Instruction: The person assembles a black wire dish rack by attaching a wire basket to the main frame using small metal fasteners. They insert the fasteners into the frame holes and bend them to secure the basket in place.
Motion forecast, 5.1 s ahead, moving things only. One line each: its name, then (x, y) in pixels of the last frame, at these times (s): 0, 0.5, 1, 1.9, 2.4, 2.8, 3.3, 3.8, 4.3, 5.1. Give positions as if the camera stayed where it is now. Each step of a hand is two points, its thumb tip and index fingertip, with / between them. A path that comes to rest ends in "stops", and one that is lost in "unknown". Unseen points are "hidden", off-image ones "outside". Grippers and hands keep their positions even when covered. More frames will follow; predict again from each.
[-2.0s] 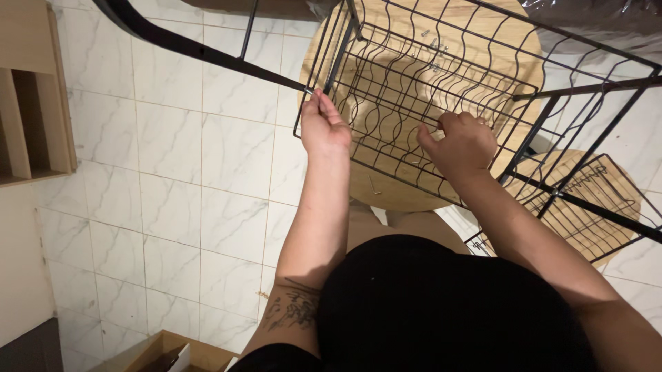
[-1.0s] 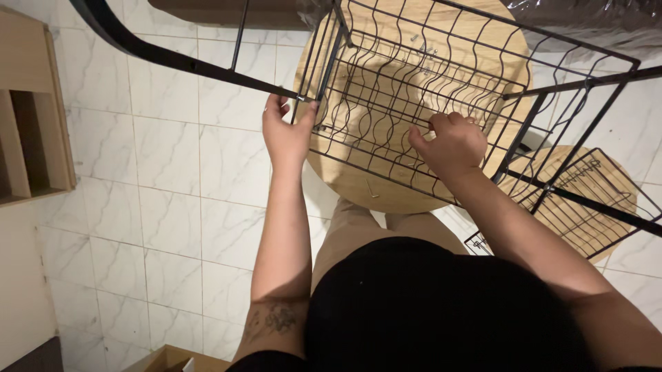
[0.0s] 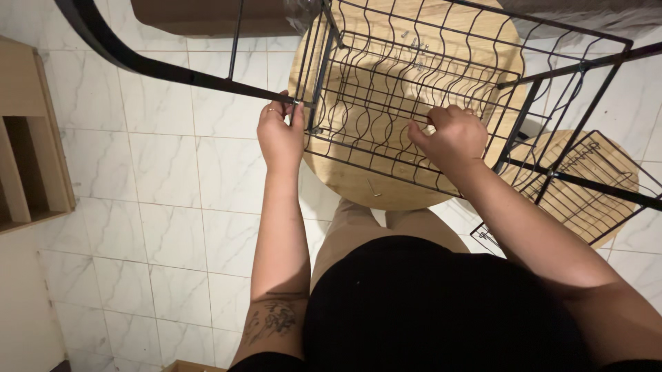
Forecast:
black wavy wire basket: (437, 98) (440, 98) (441, 99) (441, 100) (442, 103) (440, 103) (437, 104) (432, 108) (436, 112) (439, 121)
black metal dish rack frame: (411, 110) (412, 109) (413, 110) (414, 109) (420, 108) (419, 108) (415, 111) (417, 115) (422, 125) (422, 125)
small silver screw: (296, 101) (297, 99) (298, 99) (299, 100) (303, 100) (304, 101) (300, 101) (300, 105) (316, 110) (316, 110)
left hand: (299, 104)/(288, 103) (300, 100)/(287, 95) (301, 102)/(286, 89) (299, 102)/(290, 92) (302, 101)/(292, 91) (302, 101)/(294, 92) (300, 102)/(292, 93) (299, 106)/(289, 95) (325, 146)/(320, 141) (393, 178)/(405, 152)
right hand: (413, 123)/(431, 123) (414, 124)/(432, 123) (415, 124)/(433, 123) (414, 125)/(432, 124) (419, 121)/(435, 123) (439, 119)/(445, 106) (438, 234)/(440, 234) (440, 198)/(457, 177) (454, 191)/(456, 178) (428, 223)/(428, 211)

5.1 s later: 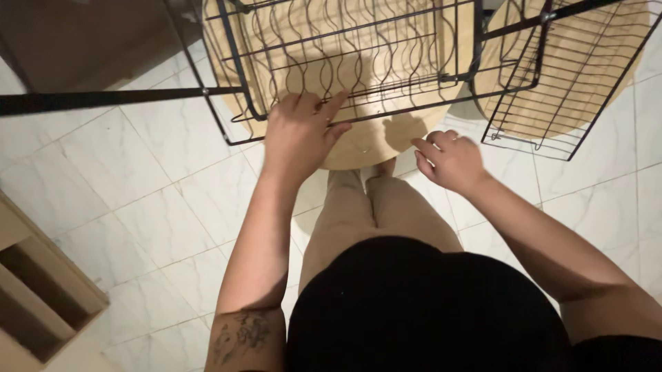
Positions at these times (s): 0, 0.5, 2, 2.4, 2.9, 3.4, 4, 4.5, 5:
black wavy wire basket: (367, 36) (359, 48) (329, 44) (332, 46) (338, 57) (345, 56) (390, 35) (408, 44) (372, 54)
black metal dish rack frame: (354, 50) (354, 50) (315, 44) (317, 45) (322, 57) (340, 57) (386, 58) (415, 68) (396, 73)
small silver screw: hidden hidden hidden hidden hidden hidden (492, 150) (488, 139) (483, 125)
left hand: (349, 129)/(345, 93) (343, 149)/(335, 115) (335, 141)/(324, 108) (334, 143)/(323, 109) (336, 144)/(326, 112) (343, 148)/(334, 118) (399, 146)/(388, 116) (411, 149)/(400, 120) (379, 168)/(365, 134)
right hand: (424, 154)/(417, 141) (426, 100)/(424, 98) (339, 60)/(340, 37) (340, 71)/(341, 50) (368, 144)/(361, 130) (387, 148)/(381, 138) (498, 150)/(488, 148) (541, 83)/(531, 75) (499, 111)/(483, 92)

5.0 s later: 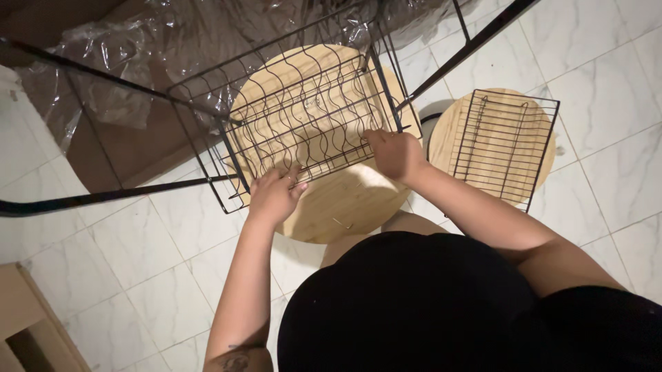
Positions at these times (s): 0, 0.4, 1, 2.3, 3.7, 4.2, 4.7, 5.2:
black wavy wire basket: (298, 114) (295, 114) (285, 112) (288, 119) stops
black metal dish rack frame: (313, 124) (308, 125) (306, 123) (284, 120) (293, 119) (299, 122) (303, 124) (304, 123)
small silver screw: (370, 154) (359, 142) (366, 145) (356, 46) (367, 25) stops
left hand: (306, 184)/(298, 163) (355, 145)/(354, 134) (366, 148)/(369, 137) (358, 53)/(356, 45) (363, 26)/(365, 22) (363, 32)/(365, 23) stops
right hand: (381, 146)/(368, 135) (372, 145)/(365, 141) (369, 147)/(365, 140) (366, 157)/(367, 151) (359, 164)/(358, 155) (363, 167)/(357, 161) (366, 172)/(360, 167) (359, 170)/(361, 165)

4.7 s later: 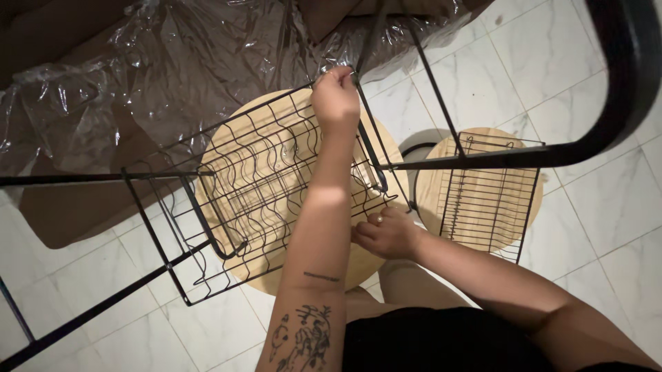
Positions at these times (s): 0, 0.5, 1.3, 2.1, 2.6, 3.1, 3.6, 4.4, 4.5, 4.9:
black wavy wire basket: (267, 184) (266, 183) (264, 184) (262, 184) (261, 186) (255, 189) (253, 187) (261, 186) (260, 188) (259, 193)
left hand: (346, 75)/(347, 69) (348, 79)/(350, 72) (350, 79)/(349, 71) (362, 71)/(348, 69) (359, 71)/(349, 66) (354, 73)/(345, 71) (350, 74)/(341, 69) (353, 74)/(345, 73) (351, 76)/(342, 72) (360, 82)/(345, 64)
right hand: (362, 236)/(354, 230) (354, 236)/(356, 230) (361, 237)/(360, 236) (364, 242)/(364, 239) (362, 242)/(361, 240) (366, 243)/(363, 240) (366, 185)/(385, 168) (374, 174)/(382, 175) (373, 174)/(382, 170) (374, 164)/(384, 155)

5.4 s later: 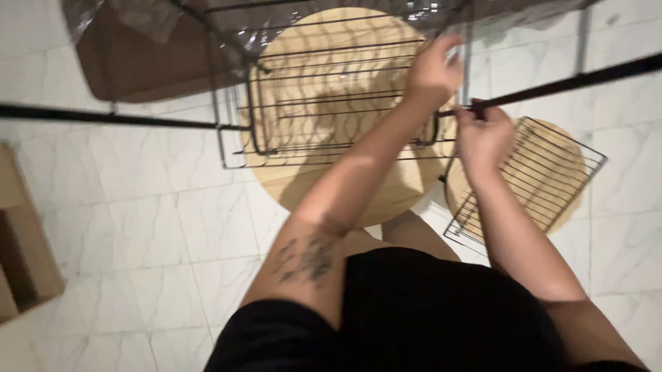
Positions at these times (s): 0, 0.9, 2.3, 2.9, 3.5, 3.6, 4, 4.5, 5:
black wavy wire basket: (336, 88) (345, 75) (357, 59) (357, 59) (333, 77) (337, 76) (349, 77) (366, 78) (387, 68)
black metal dish rack frame: (341, 103) (348, 92) (359, 82) (359, 82) (342, 100) (347, 99) (351, 98) (361, 102) (374, 92)
small silver screw: hidden hidden hidden (444, 155) (450, 107) (448, 101) (436, 97) (435, 98) (436, 107)
left hand: (459, 60)/(456, 38) (452, 104)/(458, 100) (401, 116)/(411, 103) (407, 121)/(413, 108) (434, 111)/(426, 90) (437, 108)/(430, 85) (443, 108)/(427, 94) (458, 98)/(441, 100) (457, 108)/(442, 114)
right hand: (458, 105)/(471, 103) (467, 112)/(459, 95) (359, 164)/(358, 148) (442, 161)/(443, 159) (458, 108)/(454, 104) (458, 102)/(452, 97) (447, 95)/(442, 92) (443, 100)/(437, 98) (444, 109)/(436, 105)

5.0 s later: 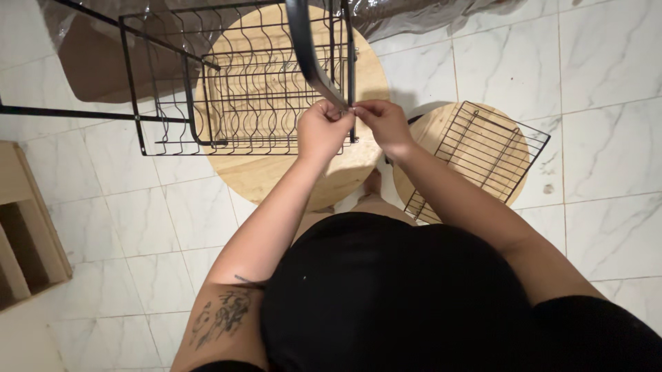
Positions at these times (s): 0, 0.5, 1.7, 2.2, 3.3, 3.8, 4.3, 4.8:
black wavy wire basket: (240, 81) (247, 81) (242, 85) (233, 89) (229, 91) (228, 89) (232, 86) (234, 88)
left hand: (353, 111)/(342, 117) (353, 112)/(344, 120) (348, 114)/(348, 107) (338, 112)/(345, 107) (337, 113)/(346, 107) (339, 112)/(345, 106) (347, 116)/(347, 107) (346, 118)/(341, 105)
right hand: (358, 110)/(354, 107) (357, 110)/(354, 106) (360, 113)/(356, 107) (357, 114)/(357, 108) (357, 103)/(361, 121) (359, 100)/(353, 123) (360, 117)/(360, 109) (362, 117)/(361, 115)

